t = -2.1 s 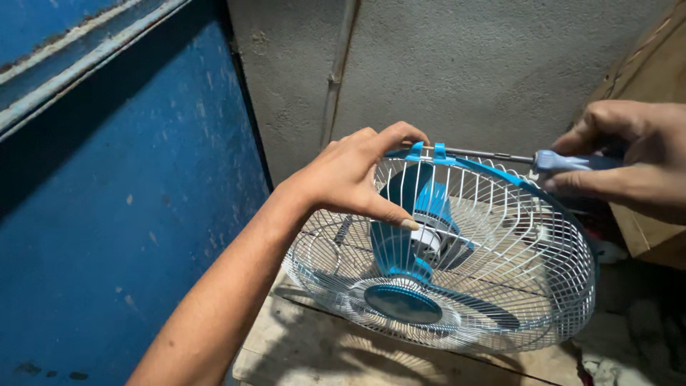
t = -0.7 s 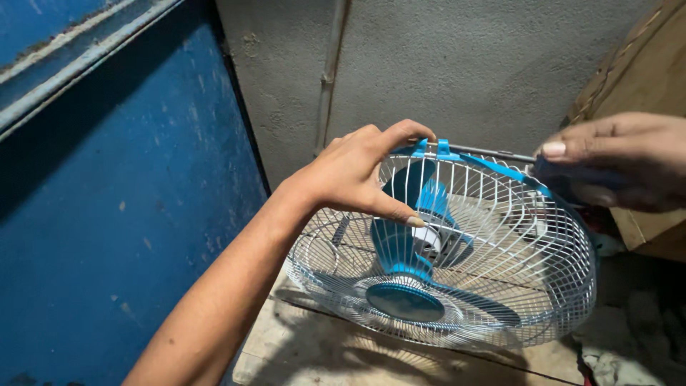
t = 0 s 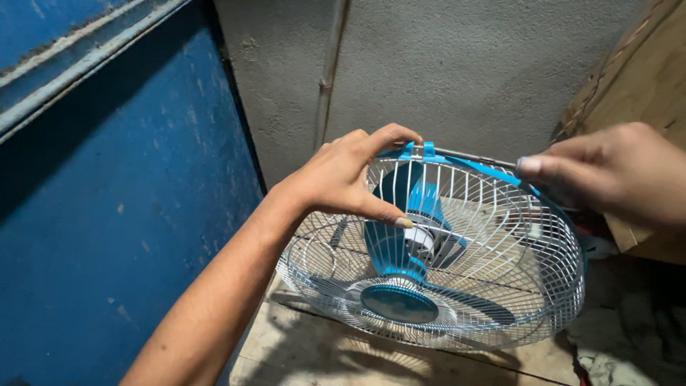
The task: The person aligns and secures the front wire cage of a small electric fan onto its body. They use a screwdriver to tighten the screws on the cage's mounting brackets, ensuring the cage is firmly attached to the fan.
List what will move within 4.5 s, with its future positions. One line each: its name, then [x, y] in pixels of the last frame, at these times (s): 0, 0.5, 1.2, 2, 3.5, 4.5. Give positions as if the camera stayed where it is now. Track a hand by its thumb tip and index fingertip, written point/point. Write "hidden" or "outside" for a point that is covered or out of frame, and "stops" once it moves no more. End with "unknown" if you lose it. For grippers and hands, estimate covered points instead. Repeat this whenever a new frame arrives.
blue and white wire-cage fan: [431, 250] [431, 249] [429, 251] [429, 250] [461, 252] [457, 255]
blue-handled screwdriver: [525, 168] [529, 151] [528, 146] [539, 157] [502, 154] [500, 164]
left hand: [401, 228]/[416, 141] [403, 227]/[418, 140] [402, 226]/[417, 140] [387, 224]/[407, 141] [352, 236]/[382, 158] [357, 239]/[387, 160]
right hand: [532, 177]/[546, 165] [542, 186]/[545, 142] [546, 177]/[545, 136] [555, 183]/[547, 157] [516, 177]/[502, 150] [512, 194]/[499, 163]

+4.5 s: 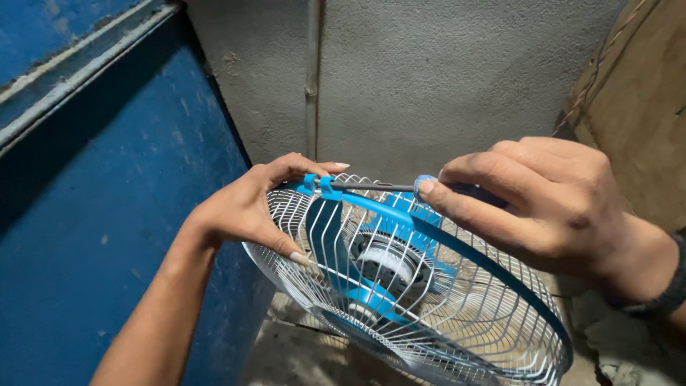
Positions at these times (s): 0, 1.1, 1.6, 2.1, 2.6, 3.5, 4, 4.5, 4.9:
blue and white wire-cage fan: [405, 281] [393, 278] [390, 283] stops
blue-handled screwdriver: [422, 188] [427, 190] [435, 188] [453, 186] [448, 172] [461, 170] [475, 185] stops
left hand: [296, 267]/[331, 180] [306, 263]/[336, 176] [310, 263]/[340, 177] [324, 262]/[351, 168] [324, 259]/[350, 169] [332, 256]/[356, 166] [333, 258]/[359, 165] [339, 249]/[361, 161] [335, 252]/[361, 163]
right hand: [440, 220]/[418, 188] [431, 198]/[441, 195] [452, 213]/[451, 173] [459, 208]/[465, 181] [463, 200]/[471, 168] [484, 198]/[486, 165] [483, 186]/[493, 199] [482, 209]/[484, 171] [479, 167]/[501, 201]

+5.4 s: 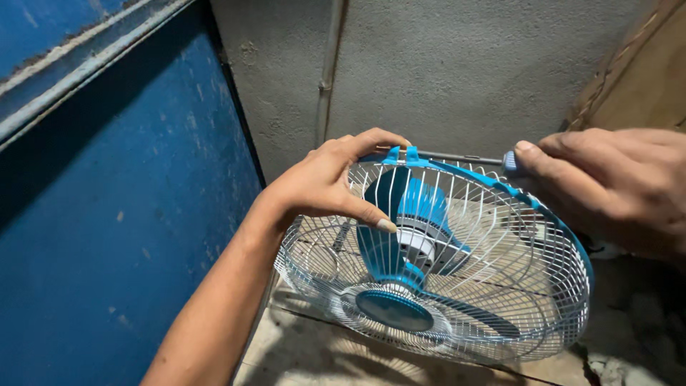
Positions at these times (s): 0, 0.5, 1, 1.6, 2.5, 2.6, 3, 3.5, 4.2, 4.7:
blue and white wire-cage fan: [433, 258] [431, 258] [430, 258] [433, 256] [446, 246] [446, 246] [447, 246] [438, 249] [432, 258] [422, 255]
blue-handled screwdriver: [508, 163] [507, 167] [515, 166] [515, 159] [466, 153] [464, 154] [465, 155] [468, 143] [474, 168] [605, 215]
left hand: [384, 230]/[406, 146] [385, 228]/[406, 145] [388, 230]/[409, 146] [375, 230]/[403, 146] [331, 235]/[365, 158] [332, 236]/[366, 157] [334, 235]/[367, 158] [337, 235]/[368, 154] [352, 238]/[378, 149] [388, 218]/[401, 131]
right hand: [529, 192]/[521, 151] [519, 176]/[528, 177] [521, 185]/[527, 151] [535, 187]/[529, 143] [484, 177]/[478, 149] [482, 181]/[475, 150] [488, 175]/[475, 151] [494, 169]/[461, 145] [468, 182]/[479, 166] [585, 221]/[579, 222]

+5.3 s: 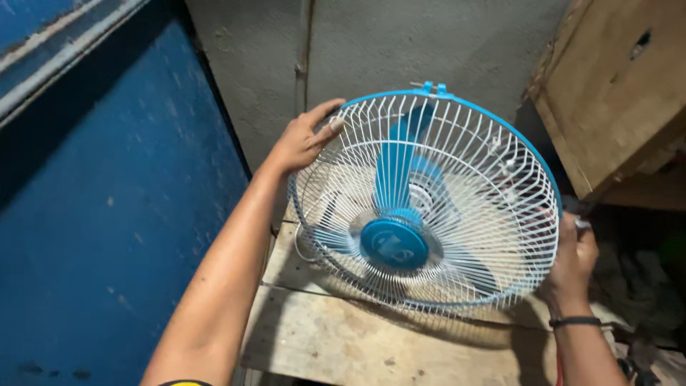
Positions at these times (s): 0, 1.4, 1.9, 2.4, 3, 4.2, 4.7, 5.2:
blue and white wire-cage fan: [424, 204] [399, 216] [399, 223] [404, 222] [407, 220] [418, 211] [415, 211] [414, 218]
blue-handled screwdriver: [580, 223] [537, 243] [535, 233] [534, 221] [524, 197] hidden hidden hidden
left hand: [346, 126]/[342, 101] [326, 139]/[319, 145] [306, 150]/[313, 158] [307, 155]/[310, 159] [294, 167]/[298, 184] [311, 200]/[312, 202] [307, 196]/[303, 199] [297, 208]/[296, 201]
right hand: [569, 217]/[554, 214] [524, 241]/[512, 238] [524, 233]/[514, 236] [526, 223]/[512, 227] [514, 195]/[505, 204] [492, 208]/[492, 207] [491, 204]/[489, 208] [487, 204]/[482, 211]

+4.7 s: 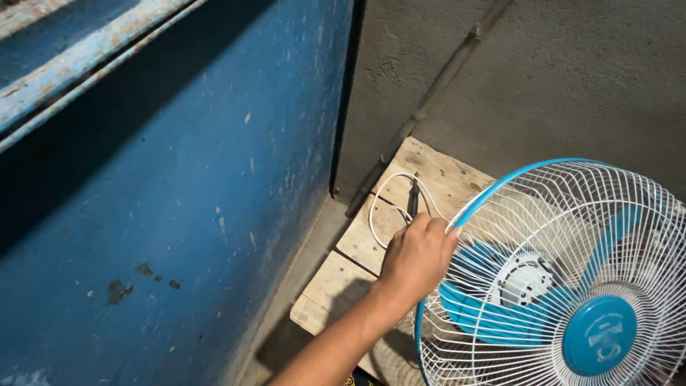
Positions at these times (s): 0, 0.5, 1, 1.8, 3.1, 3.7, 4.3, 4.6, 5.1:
blue and white wire-cage fan: [557, 292] [549, 296] [532, 299] [548, 299] [523, 279] outside outside outside outside
left hand: [455, 234]/[443, 230] [432, 239]/[431, 227] [394, 228]/[395, 220] [417, 205]/[392, 200] [353, 208]/[362, 193] outside outside outside outside
right hand: [646, 315]/[629, 310] [638, 310]/[616, 307] [667, 363]/[636, 355] outside outside outside outside outside outside

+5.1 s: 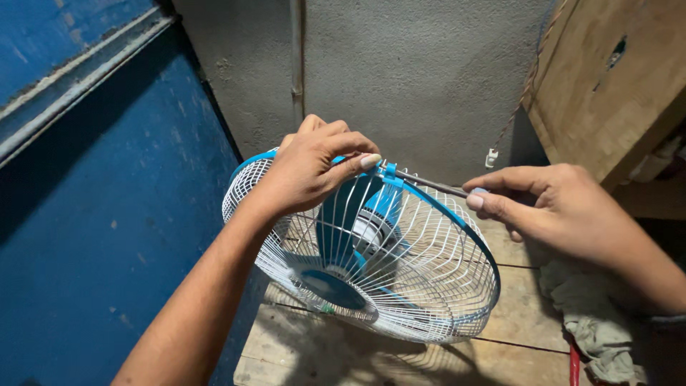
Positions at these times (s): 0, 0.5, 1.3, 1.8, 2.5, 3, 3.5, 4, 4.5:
blue-handled screwdriver: [472, 195] [476, 195] [472, 198] [473, 191] [480, 184] [470, 202] [464, 191] [470, 188] [471, 189]
right hand: [477, 202]/[471, 193] [485, 206]/[473, 188] [477, 205]/[484, 200] [497, 195]/[481, 175] [501, 198]/[496, 171] [488, 209]/[469, 198] [488, 207]/[473, 180] [477, 194]/[471, 188] [484, 192]/[469, 191]

